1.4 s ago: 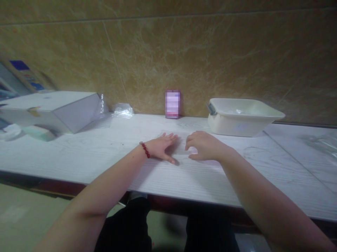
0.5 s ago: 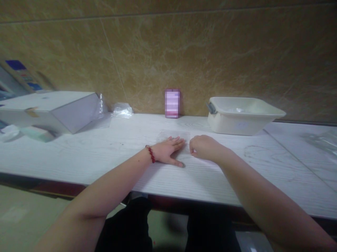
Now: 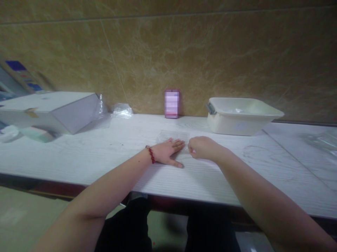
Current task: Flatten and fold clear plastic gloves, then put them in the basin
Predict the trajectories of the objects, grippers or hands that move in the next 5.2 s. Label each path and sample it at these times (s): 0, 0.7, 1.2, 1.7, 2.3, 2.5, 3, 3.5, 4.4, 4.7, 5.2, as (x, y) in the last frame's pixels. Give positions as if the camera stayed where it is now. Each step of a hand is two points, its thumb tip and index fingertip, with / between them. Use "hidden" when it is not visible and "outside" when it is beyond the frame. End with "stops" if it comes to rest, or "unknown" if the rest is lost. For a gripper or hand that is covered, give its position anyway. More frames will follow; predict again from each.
clear plastic glove: (176, 140) (177, 140) (177, 141) (178, 141) (178, 140) (178, 140) (178, 140) (178, 139) (179, 139) (184, 137) (186, 140)
right hand: (193, 152)/(192, 152) (193, 152)/(192, 153) (192, 151)/(190, 150) (192, 150)/(190, 149) (190, 146)/(188, 145) (189, 145)/(188, 144) (188, 140)/(186, 140) (187, 137)/(183, 136) (187, 134)/(183, 134) (197, 123)/(195, 120) (202, 122)/(200, 121)

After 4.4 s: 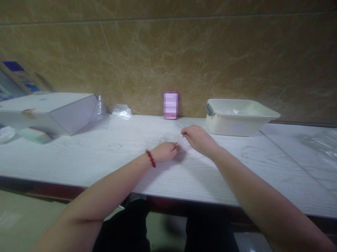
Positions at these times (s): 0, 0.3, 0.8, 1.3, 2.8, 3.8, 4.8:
clear plastic glove: (177, 140) (183, 137) (185, 141) (178, 145) (174, 145) stops
left hand: (181, 147)/(180, 150) (181, 143)/(182, 148) (176, 135)/(185, 136) (168, 134)/(175, 135) (164, 142)/(170, 135) (164, 143)/(170, 136) (164, 140)/(169, 135)
right hand: (186, 135)/(181, 135) (195, 124)/(194, 121) (201, 123)/(199, 122) (194, 128)/(187, 134) (185, 142)/(183, 142) (186, 140)/(183, 137) (187, 137)/(185, 134)

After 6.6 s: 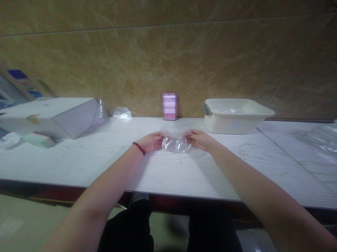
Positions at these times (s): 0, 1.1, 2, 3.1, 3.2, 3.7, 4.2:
clear plastic glove: (176, 141) (176, 142) (175, 137) (174, 134) (174, 134) (174, 136) (174, 139)
left hand: (166, 137)/(168, 134) (163, 136)/(168, 130) (165, 132)/(166, 132) (164, 130)/(166, 129) (164, 130)/(166, 130) (164, 132)/(166, 132) (165, 133)/(164, 130)
right hand: (187, 136)/(186, 134) (188, 137)/(186, 136) (186, 134)/(187, 127) (183, 139)/(186, 128) (183, 139)/(186, 127) (184, 139)/(186, 129) (185, 143)/(185, 132)

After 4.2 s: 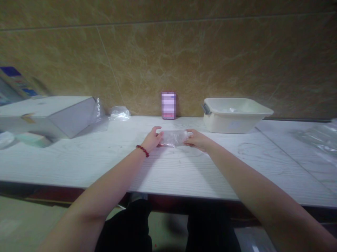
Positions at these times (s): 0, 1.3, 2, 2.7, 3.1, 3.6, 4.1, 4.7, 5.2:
clear plastic glove: (173, 138) (175, 141) (179, 143) (178, 143) (178, 143) (178, 143) (177, 143) stops
left hand: (164, 132)/(163, 129) (165, 142)/(167, 137) (168, 145)/(167, 137) (171, 146)/(174, 139) (172, 147)/(173, 139) (172, 146)/(172, 139) (172, 147)/(171, 138) stops
right hand: (184, 142)/(184, 131) (185, 143)/(185, 143) (194, 136)/(191, 135) (171, 147)/(168, 139) (172, 147)/(170, 139) (173, 146)/(171, 138) (173, 147)/(173, 138) (174, 148)/(175, 137) (178, 145)/(178, 136)

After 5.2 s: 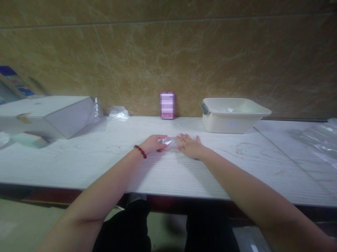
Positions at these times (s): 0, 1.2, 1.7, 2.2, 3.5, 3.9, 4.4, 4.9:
right hand: (177, 145)/(176, 137) (184, 136)/(182, 130) (177, 146)/(177, 136) unknown

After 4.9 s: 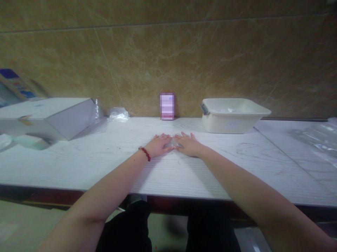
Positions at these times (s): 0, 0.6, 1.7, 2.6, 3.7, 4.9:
clear plastic glove: (173, 143) hidden (176, 145) (172, 144) (178, 147) (179, 148)

